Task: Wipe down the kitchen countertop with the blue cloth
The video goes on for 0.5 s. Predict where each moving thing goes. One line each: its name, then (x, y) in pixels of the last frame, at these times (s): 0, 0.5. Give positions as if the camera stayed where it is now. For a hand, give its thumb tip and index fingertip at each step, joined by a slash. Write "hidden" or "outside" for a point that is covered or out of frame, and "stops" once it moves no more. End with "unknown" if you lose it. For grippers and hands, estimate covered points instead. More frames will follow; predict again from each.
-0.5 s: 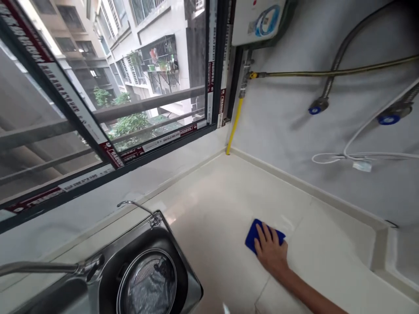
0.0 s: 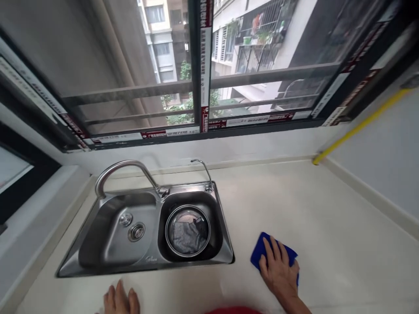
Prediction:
blue cloth: (274, 258) (264, 281)
right hand: (264, 255)/(266, 237) (257, 285)/(253, 261)

